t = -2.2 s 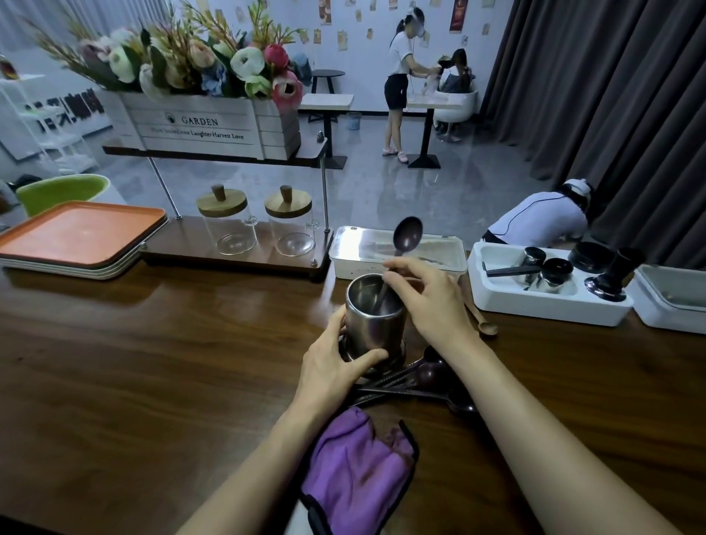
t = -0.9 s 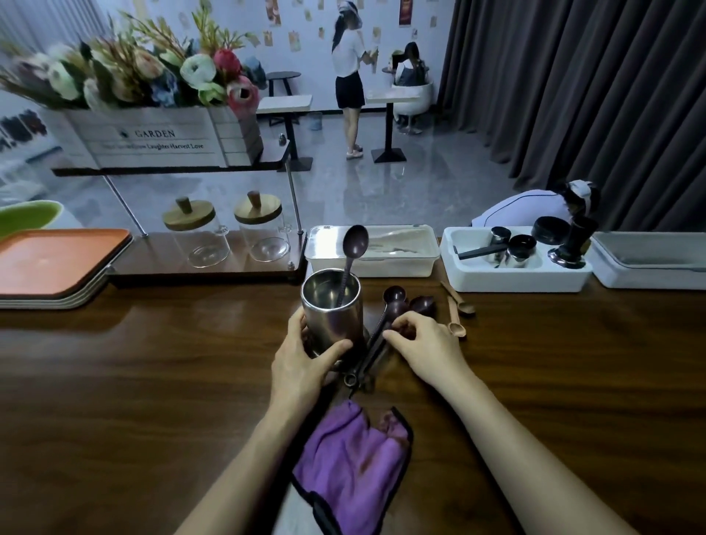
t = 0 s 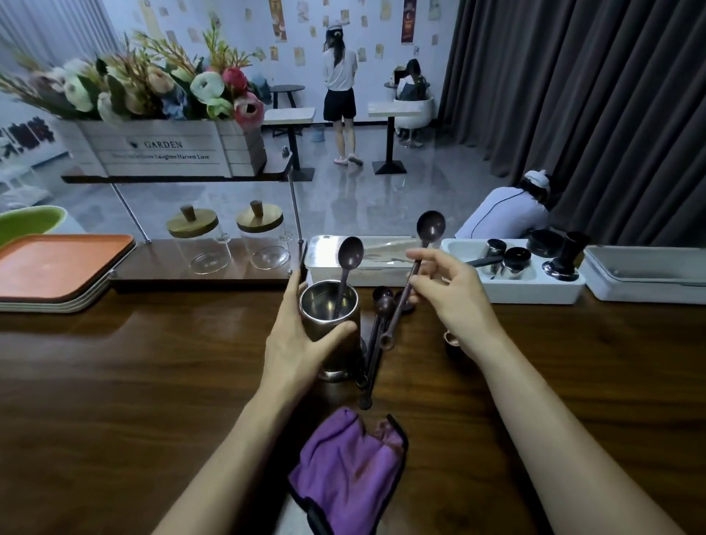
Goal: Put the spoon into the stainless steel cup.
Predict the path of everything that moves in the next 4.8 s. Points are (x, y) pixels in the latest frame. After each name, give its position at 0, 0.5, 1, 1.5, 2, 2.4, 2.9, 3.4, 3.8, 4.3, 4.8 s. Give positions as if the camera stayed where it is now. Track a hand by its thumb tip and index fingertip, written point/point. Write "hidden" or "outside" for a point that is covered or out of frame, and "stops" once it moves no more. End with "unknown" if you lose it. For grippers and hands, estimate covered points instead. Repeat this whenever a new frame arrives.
dark long-handled spoon: (414, 270) (378, 251) (368, 283) (350, 290) stops
reddish-brown long-handled spoon: hidden hidden hidden hidden (381, 339) (391, 342) (393, 340) (398, 334) (399, 311) (387, 265) (369, 297)
left hand: (354, 327)/(299, 267) (351, 318)/(310, 279) (351, 319)/(311, 280) (351, 324)/(311, 281) (354, 328)/(305, 292) (356, 326)/(304, 294) (349, 340)/(307, 291) (344, 342)/(306, 290) (339, 335)/(311, 294) (352, 344)/(312, 309) (337, 339)/(315, 303)
right hand: (415, 277)/(407, 252) (375, 268)/(369, 239) (358, 295)/(350, 286) (403, 318)/(393, 311) (375, 332)/(386, 324) (390, 339)/(387, 333) (383, 341)/(382, 334) (398, 337)/(389, 327) (403, 306)/(401, 287) (381, 269)/(381, 248) (353, 306)/(352, 305)

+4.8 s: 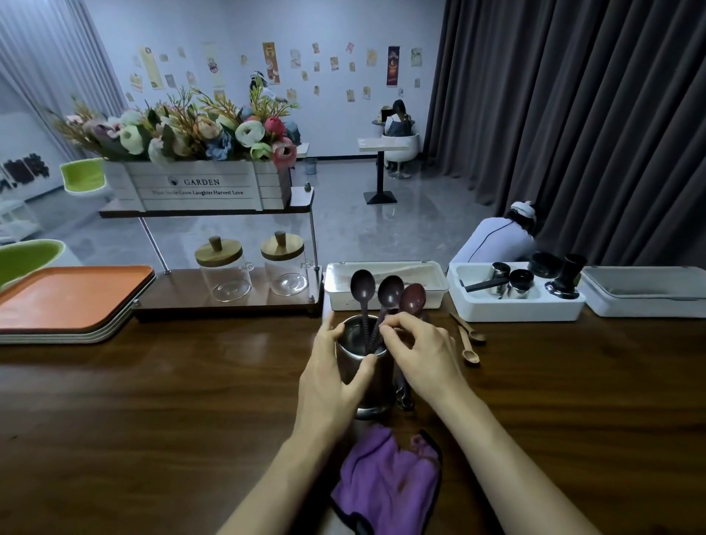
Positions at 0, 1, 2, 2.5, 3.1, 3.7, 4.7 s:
reddish-brown long-handled spoon: (398, 317) (365, 306) stops
dark long-handled spoon: hidden (406, 350) (434, 349) (446, 270) (402, 299) (390, 321) (362, 310)
left hand: (374, 357)/(350, 324) (370, 352)/(343, 320) (360, 349)/(342, 315) (375, 350)/(343, 312) (370, 352)/(350, 319) (362, 354)/(351, 328) (360, 358)/(336, 344)
right hand: (385, 325)/(384, 325) (397, 353)/(402, 342) (433, 352)/(427, 333) (437, 274)/(442, 253) (392, 315)/(393, 300) (398, 348)/(388, 331) (398, 348)/(395, 339)

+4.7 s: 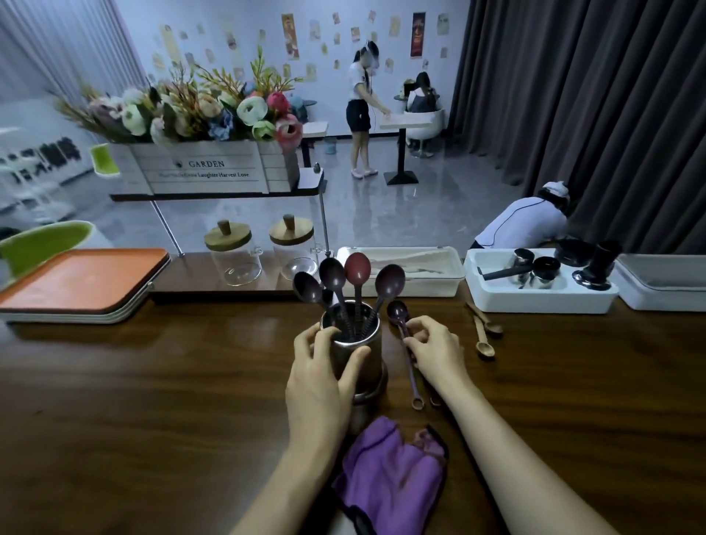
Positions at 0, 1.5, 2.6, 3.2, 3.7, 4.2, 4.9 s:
dark long-handled spoon: (407, 347) (388, 303) (366, 305) stops
dark long-handled spoon: (426, 381) (426, 381) (404, 347) (409, 331) (409, 295) (393, 285) (352, 305)
left hand: (364, 350)/(340, 334) (349, 350)/(329, 303) (350, 345)/(337, 317) stops
right hand: (408, 338)/(404, 329) (374, 316)/(373, 313) (402, 344)/(396, 330) (413, 328)/(413, 307) (421, 288)/(423, 271) (405, 288)/(408, 270) (369, 323)/(367, 310)

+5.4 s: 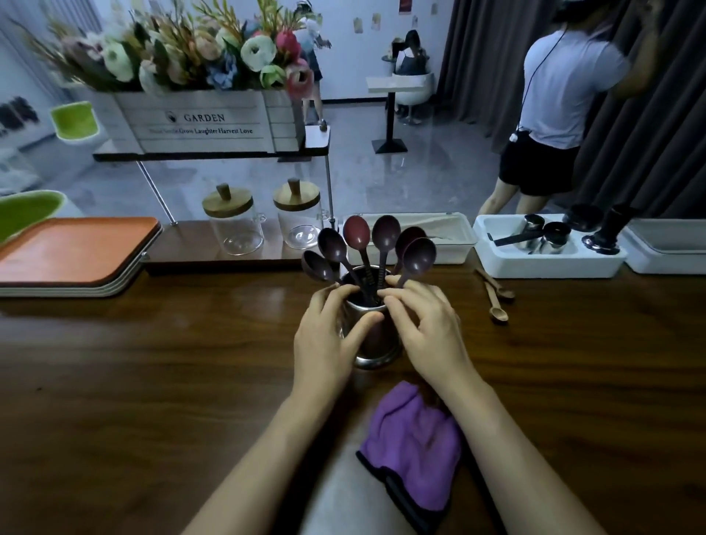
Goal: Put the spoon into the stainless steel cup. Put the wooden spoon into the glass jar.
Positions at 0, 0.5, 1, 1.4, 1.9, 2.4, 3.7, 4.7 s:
stainless steel cup: (371, 320) (371, 320) (371, 320) (371, 320) (365, 321) (233, 303) (167, 219) (176, 218)
left hand: (378, 311)/(357, 286) (377, 311)/(357, 285) (376, 318)/(342, 265) (341, 333)/(324, 291) (355, 321)/(332, 280) (208, 296)/(182, 262) (141, 209)/(129, 185) (209, 233)/(193, 208)
right hand: (390, 299)/(380, 293) (396, 310)/(394, 277) (395, 316)/(401, 283) (378, 293)/(380, 267) (374, 321)/(384, 270) (228, 294)/(247, 246) (153, 223)/(173, 183) (217, 238)/(245, 203)

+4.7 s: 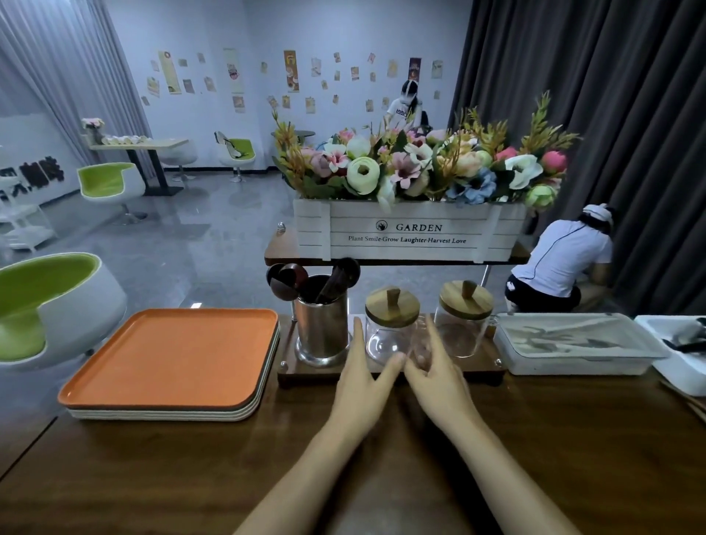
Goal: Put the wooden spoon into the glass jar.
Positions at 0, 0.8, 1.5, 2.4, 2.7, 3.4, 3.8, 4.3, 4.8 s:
glass jar with handle: (389, 339) (492, 424) (673, 514) (645, 489) (646, 487) (641, 470) (645, 474) (636, 478) (642, 483)
round wooden lid with knob: (392, 306) (518, 397) outside outside outside outside outside outside outside
small light wooden spoon: (695, 409) (695, 409) (695, 409) (695, 409) (695, 409) hidden hidden (690, 432) (665, 423)
left hand: (403, 354)/(357, 314) (522, 462)/(474, 392) outside/(693, 475) outside/(633, 417) outside/(628, 415) outside/(646, 424) outside/(654, 431) outside/(647, 438) outside/(655, 443)
right hand: (399, 355)/(425, 311) (528, 463)/(530, 391) outside (682, 457)/(674, 438) (685, 455)/(679, 439) outside outside outside outside/(699, 425)

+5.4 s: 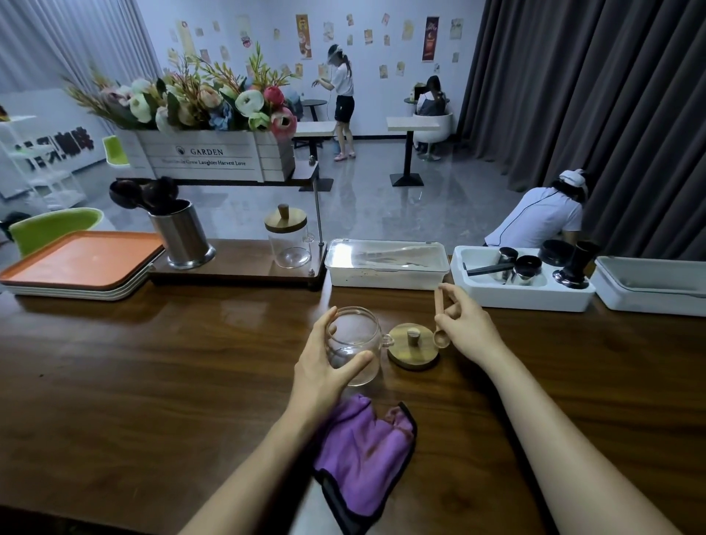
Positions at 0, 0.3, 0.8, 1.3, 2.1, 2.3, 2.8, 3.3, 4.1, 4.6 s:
glass jar with handle: (355, 345) (354, 345) (351, 345) (353, 345) (356, 343) (355, 343) (355, 343) (347, 352) (349, 347) (327, 335)
round wooden lid with knob: (413, 344) (413, 344) (413, 344) (411, 343) (410, 342) (411, 343) (386, 295) (342, 314) (344, 310) (320, 299)
small light wooden spoon: (440, 319) (409, 309) (368, 318) (349, 332) (352, 343) (352, 343) (352, 343) hidden hidden hidden
left hand: (372, 354)/(336, 306) (371, 355)/(336, 306) (371, 354)/(337, 308) (370, 353)/(336, 307) (372, 353)/(336, 305) (373, 353)/(335, 304) (371, 353)/(335, 306) (370, 355)/(328, 297) (351, 331)/(338, 297) (333, 332)/(318, 299)
right hand: (439, 316)/(436, 285) (406, 302)/(405, 273) (367, 311)/(366, 289) (366, 314)/(357, 306) (415, 342)/(413, 329) (413, 343)/(413, 327) (390, 292)/(387, 281) (352, 320)/(350, 300) (359, 315)/(361, 292) (343, 319)/(349, 304)

